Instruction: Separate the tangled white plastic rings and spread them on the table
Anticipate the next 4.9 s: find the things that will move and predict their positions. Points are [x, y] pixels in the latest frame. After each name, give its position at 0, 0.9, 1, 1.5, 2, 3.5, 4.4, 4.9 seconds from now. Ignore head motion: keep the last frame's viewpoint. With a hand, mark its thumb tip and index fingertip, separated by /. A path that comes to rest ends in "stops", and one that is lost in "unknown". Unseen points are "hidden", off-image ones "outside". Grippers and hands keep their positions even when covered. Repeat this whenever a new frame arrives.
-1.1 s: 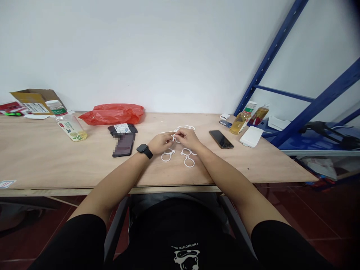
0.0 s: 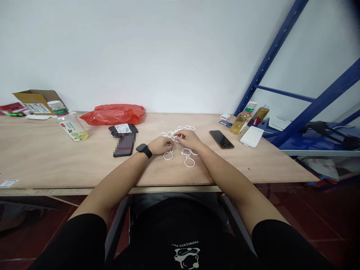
white plastic ring: [168, 155] [172, 141] [172, 140] [175, 136] hidden hidden hidden hidden
white plastic ring: [168, 151] [168, 151] [168, 151] [168, 151] [168, 151] [171, 141] [170, 140] [170, 144]
white plastic ring: [186, 151] [186, 151] [186, 151] [186, 151] [186, 151] [186, 151] [185, 152] [180, 139]
left hand: [172, 147]/[173, 148] [175, 149]/[175, 138] [174, 147]/[175, 137] [175, 150]/[173, 147] [174, 141]/[174, 135] [171, 145]/[173, 145] [171, 139]/[173, 140] [170, 140]/[173, 140]
right hand: [176, 138]/[173, 136] [179, 139]/[177, 138] [179, 139]/[177, 138] [179, 136]/[180, 135] [176, 138]/[175, 139] [178, 135]/[177, 136] [184, 156]/[181, 151] [180, 140]/[179, 140]

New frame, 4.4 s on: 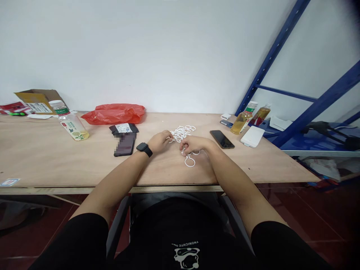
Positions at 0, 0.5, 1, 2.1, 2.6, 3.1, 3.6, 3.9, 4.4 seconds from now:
white plastic ring: [186, 151] [180, 139] hidden hidden hidden hidden hidden hidden hidden
white plastic ring: [190, 162] [190, 162] [190, 162] [190, 161] [177, 143] hidden hidden hidden hidden
left hand: [171, 139]/[173, 140] [170, 140]/[174, 140] [172, 141]/[174, 140] [189, 159]/[195, 158] [176, 141]/[175, 142] [174, 135]/[170, 140] [173, 134]/[171, 136] [172, 137]/[172, 135] [179, 147]/[172, 132]
right hand: [184, 155]/[181, 151] [180, 139]/[179, 140] [185, 135]/[184, 130] [183, 132]/[183, 134] [186, 129]/[184, 130] [185, 129]/[186, 131] [183, 131]/[183, 133] [184, 130]/[184, 128] unknown

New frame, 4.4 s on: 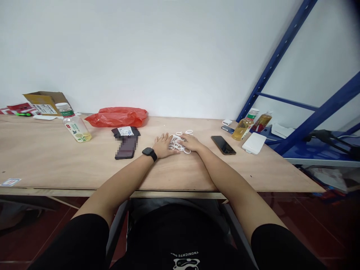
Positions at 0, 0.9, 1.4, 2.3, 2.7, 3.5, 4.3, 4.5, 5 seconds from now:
pile of white plastic rings: [178, 143] [178, 146] [178, 150] [181, 152] [180, 154] [178, 156] stops
left hand: [180, 152]/[173, 136] [179, 154]/[175, 138] [180, 153]/[176, 139] [179, 151]/[178, 144] [180, 151]/[178, 147] [174, 142]/[175, 137] [176, 140]/[176, 140] stops

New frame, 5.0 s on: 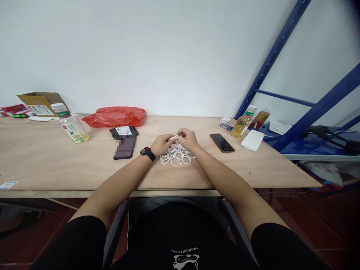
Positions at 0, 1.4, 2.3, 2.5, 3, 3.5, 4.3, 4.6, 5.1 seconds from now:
white plastic ring: [174, 139] [173, 136] [172, 136] [171, 138] [160, 136] stops
white plastic ring: hidden hidden hidden hidden hidden [171, 147] [174, 141] [181, 133] [187, 133]
left hand: [176, 139]/[177, 140] [169, 135]/[172, 132] [172, 136]/[173, 136] [171, 137]/[172, 136] [158, 131]/[160, 132] [155, 131]/[158, 130] [156, 136]/[156, 132] [157, 135]/[158, 132] [166, 142]/[168, 140]
right hand: [179, 137]/[177, 137] [176, 139]/[176, 139] [175, 137]/[173, 138] [173, 139]/[171, 139] [174, 139]/[173, 137] [170, 147]/[168, 145] [175, 138]/[174, 138] [181, 133]/[178, 128] [188, 131]/[187, 129]

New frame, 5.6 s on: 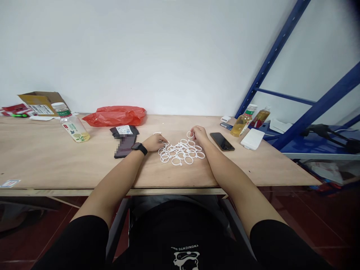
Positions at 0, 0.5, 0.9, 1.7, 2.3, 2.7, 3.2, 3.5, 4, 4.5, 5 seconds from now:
white plastic ring: [190, 134] [192, 132] [175, 135] hidden hidden hidden [173, 135] stops
white plastic ring: [165, 143] [164, 136] [160, 137] [171, 139] [175, 139] [163, 138] hidden hidden hidden hidden hidden
white plastic ring: hidden hidden hidden hidden hidden hidden [171, 147] [171, 139] [171, 141] [172, 141] [174, 141]
left hand: [164, 144]/[167, 143] [164, 136]/[165, 133] [157, 134]/[163, 129] [170, 134]/[172, 133] [175, 137]/[176, 137] [162, 135]/[163, 134] [166, 145]/[173, 142] [170, 139]/[172, 139] [172, 138]/[172, 139] [172, 138]/[173, 139] [173, 139]/[175, 139]
right hand: [193, 131]/[191, 131] [195, 130]/[192, 130] [181, 136]/[176, 129] [173, 136]/[172, 135] [179, 135]/[176, 136] [169, 142]/[166, 143] [173, 147]/[169, 147] [172, 139]/[170, 139] [174, 138]/[174, 141] [175, 139]/[174, 142] [176, 138]/[175, 142]

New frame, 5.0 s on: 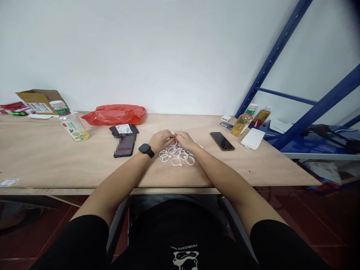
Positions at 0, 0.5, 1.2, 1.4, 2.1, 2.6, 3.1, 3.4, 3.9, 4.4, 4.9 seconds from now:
white plastic ring: [174, 140] [160, 139] hidden hidden hidden hidden hidden hidden hidden hidden hidden
white plastic ring: hidden hidden hidden hidden hidden hidden [166, 150] [166, 146] [168, 140] stops
left hand: [173, 138]/[175, 138] [161, 133]/[162, 133] [173, 140]/[174, 140] [170, 139]/[172, 139] [173, 138]/[176, 138] [172, 135]/[174, 135] [165, 148]/[167, 147] [166, 144]/[167, 145] [167, 136]/[167, 136] [169, 139]/[170, 138] [169, 140]/[171, 139]
right hand: [177, 137]/[175, 142] [172, 145]/[171, 144] [174, 141]/[174, 141] [173, 140]/[172, 141] [178, 136]/[175, 140] [178, 135]/[172, 134] [175, 135]/[172, 128] [174, 138]/[170, 136] [172, 141]/[170, 143] stops

